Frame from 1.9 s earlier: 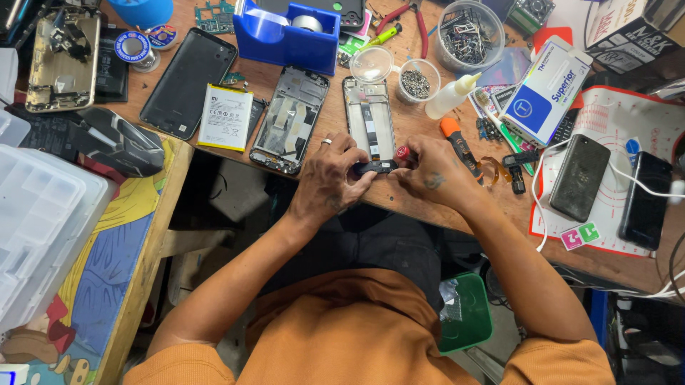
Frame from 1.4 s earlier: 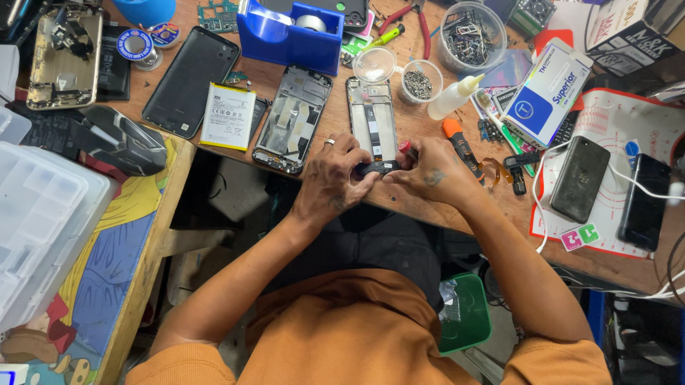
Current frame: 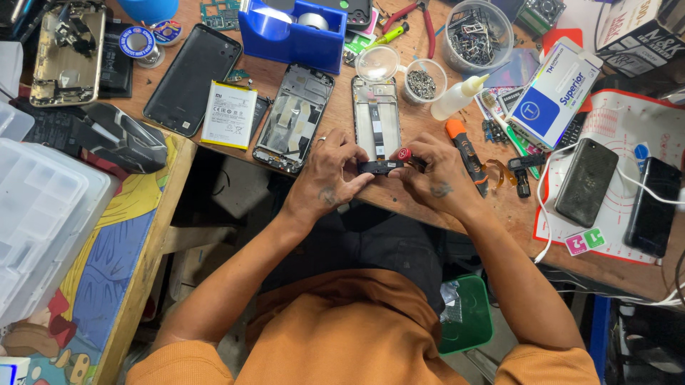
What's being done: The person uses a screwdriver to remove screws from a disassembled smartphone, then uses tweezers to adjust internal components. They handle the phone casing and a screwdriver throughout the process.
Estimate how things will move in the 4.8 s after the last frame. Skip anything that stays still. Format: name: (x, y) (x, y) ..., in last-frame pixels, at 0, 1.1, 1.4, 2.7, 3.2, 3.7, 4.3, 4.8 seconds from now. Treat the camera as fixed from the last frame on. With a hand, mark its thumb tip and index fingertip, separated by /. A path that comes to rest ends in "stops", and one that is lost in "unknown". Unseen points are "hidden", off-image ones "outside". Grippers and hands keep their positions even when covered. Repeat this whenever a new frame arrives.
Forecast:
red-capped screwdriver: (406, 157) (408, 155) (425, 155) (371, 147) stops
left hand: (371, 179)/(363, 162) (367, 181)/(357, 147) (367, 178)/(358, 145) (376, 173)/(360, 160) (375, 174)/(366, 154) (374, 176)/(361, 151) (371, 179)/(357, 150) (374, 176)/(364, 154)
right hand: (390, 176)/(394, 158) (394, 168)/(400, 153) (407, 153)/(404, 142) (372, 157)/(375, 115) (364, 158)/(368, 122) (376, 152)/(380, 117) stops

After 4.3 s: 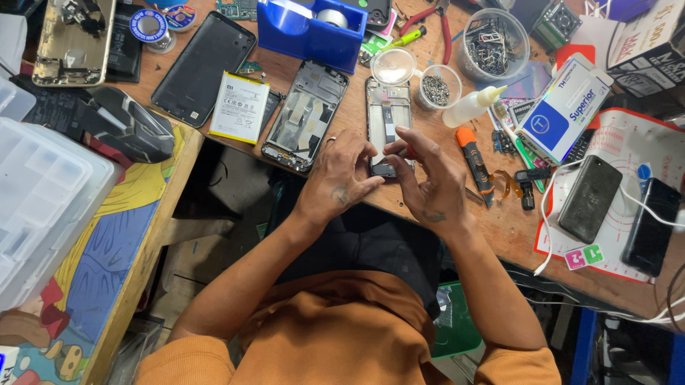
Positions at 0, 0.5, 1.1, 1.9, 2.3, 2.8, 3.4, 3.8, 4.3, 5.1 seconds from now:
red-capped screwdriver: (398, 151) (395, 152) (407, 150) (422, 148) (453, 151) (440, 168) (458, 222) (468, 216) (481, 202) (482, 200)
black phone speaker cover: (385, 170) (385, 170) (385, 170) (385, 170) (385, 170) (397, 175) (423, 198) (434, 194) stops
left hand: (383, 185)/(372, 155) (387, 182)/(378, 159) (386, 178)/(377, 160) (396, 179)/(383, 162) (397, 182)/(384, 164) (405, 186)/(394, 165) (385, 170)/(382, 164) (392, 204)/(392, 194) (403, 202)/(400, 198) (439, 172)/(432, 169)
right hand: (390, 160)/(401, 126) (394, 164)/(405, 124) (392, 159)/(402, 120) (412, 157)/(431, 116) (440, 155)/(475, 112) (414, 169)/(418, 171) (444, 207)/(441, 195) (461, 201)/(455, 191) (455, 198)/(453, 201) (455, 199)/(451, 201)

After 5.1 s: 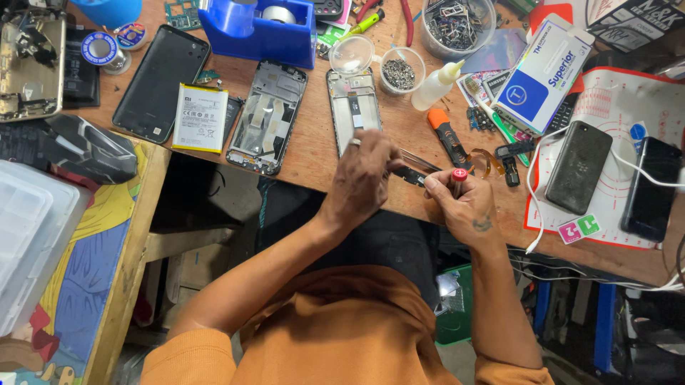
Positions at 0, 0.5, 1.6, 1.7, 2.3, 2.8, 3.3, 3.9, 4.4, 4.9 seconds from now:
red-capped screwdriver: (458, 180) (458, 183) (529, 211) (525, 211) (451, 197) (415, 173) (387, 173) (379, 172) (378, 176) (396, 161)
black phone speaker cover: (410, 175) (409, 168) (510, 149) stops
left hand: (403, 158)/(395, 155) (400, 74)/(402, 71) (360, 153)/(360, 145) (358, 155)/(358, 147) (363, 181)/(357, 153) (364, 175)/(355, 163) stops
right hand: (430, 182)/(428, 184) (429, 179)/(427, 182) (523, 197)/(526, 190) (526, 201)/(525, 189) (432, 190)/(432, 185) (401, 169)/(403, 160) (380, 172)/(380, 154) (377, 174)/(374, 157) (376, 176)/(371, 155) (382, 160)/(384, 144)

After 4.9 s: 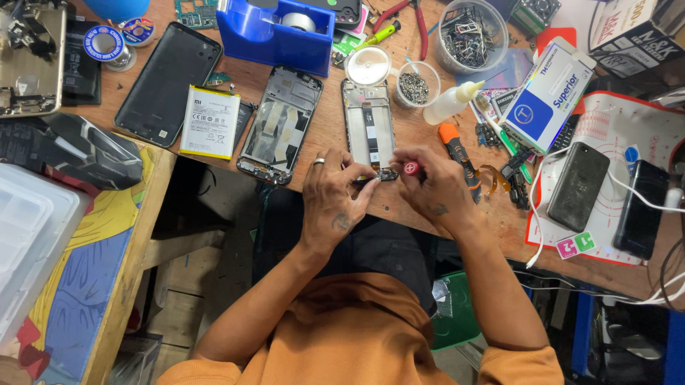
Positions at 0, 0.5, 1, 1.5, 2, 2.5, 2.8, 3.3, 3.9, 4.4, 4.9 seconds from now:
red-capped screwdriver: (412, 170) (413, 180) (396, 185) (393, 191) (426, 190) (418, 194) (423, 187) (424, 187) (431, 192) (433, 192) (456, 193)
small charging circuit board: (379, 174) (379, 174) (379, 174) (377, 176) (381, 179) (384, 179) (385, 181) (385, 186) (389, 187) (392, 189) (413, 178)
right hand: (397, 168)/(400, 152) (401, 177)/(400, 163) (395, 182)/(392, 168) (393, 187)/(389, 167) (405, 187)/(406, 171) (396, 192)/(397, 179) (402, 190)/(398, 178) (402, 191)/(398, 182) (401, 197)/(398, 182) (397, 200)/(398, 184) (417, 188)/(424, 179)

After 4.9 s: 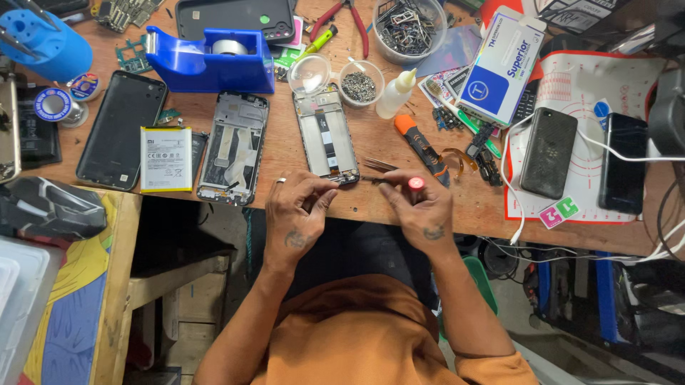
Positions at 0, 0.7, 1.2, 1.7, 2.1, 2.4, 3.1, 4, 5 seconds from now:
red-capped screwdriver: (416, 187) (465, 128) (437, 145) (366, 136) (359, 137) (383, 132) stops
silver phone frame with black ribbon cable: (326, 135) (326, 138) (328, 140) (322, 153) (320, 153) (320, 152) (320, 154) (324, 159) (329, 167)
small charging circuit board: (375, 180) (443, 120) stops
left hand: (337, 192)/(334, 185) (338, 195)/(328, 182) (331, 192)/(326, 189) (320, 196)/(308, 186) (303, 179)/(286, 151) (310, 185)/(295, 158) (315, 174)/(314, 160) (337, 184)/(318, 150) (300, 168)/(308, 159)
right hand: (383, 188)/(388, 178) (445, 128)/(459, 123) (425, 147)/(429, 136) (366, 142)/(365, 123) (362, 153)/(361, 132) (335, 189)/(345, 158) (337, 200)/(345, 169) (343, 216)/(345, 178) (318, 226)/(357, 181)

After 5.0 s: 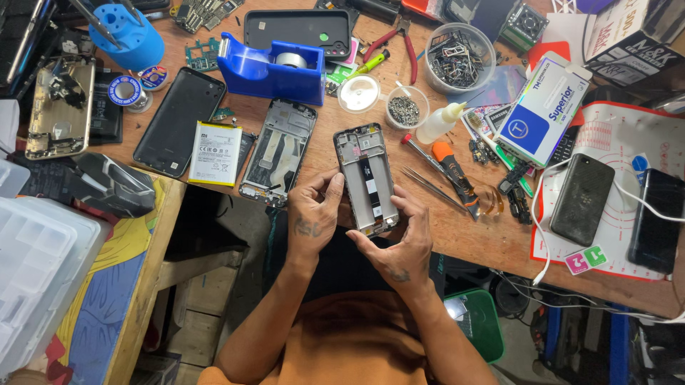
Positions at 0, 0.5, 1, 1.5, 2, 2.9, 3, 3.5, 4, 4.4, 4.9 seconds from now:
silver phone frame with black ribbon cable: (366, 180) (366, 182) (369, 182) (361, 185) (368, 196) (369, 206) (370, 207) (367, 212) (372, 206) (374, 200) (374, 200)
metal tweezers: (436, 190) (436, 190) (436, 190) (436, 190) (436, 189) (441, 191) (434, 194) (405, 186) (406, 184) (407, 178) (409, 176)
left hand: (342, 176)/(349, 168) (339, 176)/(348, 172) (346, 175)/(351, 166) (349, 180)/(348, 159) (355, 181)/(354, 159) (360, 185)/(361, 168) (362, 187)/(365, 169) (365, 187)/(371, 169) (390, 220)/(368, 174) (387, 229)/(374, 168) (377, 225)/(373, 170)
right hand: (349, 234)/(394, 197) (349, 236)/(394, 200) (352, 236)/(400, 198) (384, 223)/(405, 201) (460, 190)/(470, 175) (448, 197)/(448, 190) (437, 202)/(434, 187) (409, 194)/(408, 185) (410, 193)/(410, 184) (414, 186)/(413, 176) (418, 185)/(416, 176)

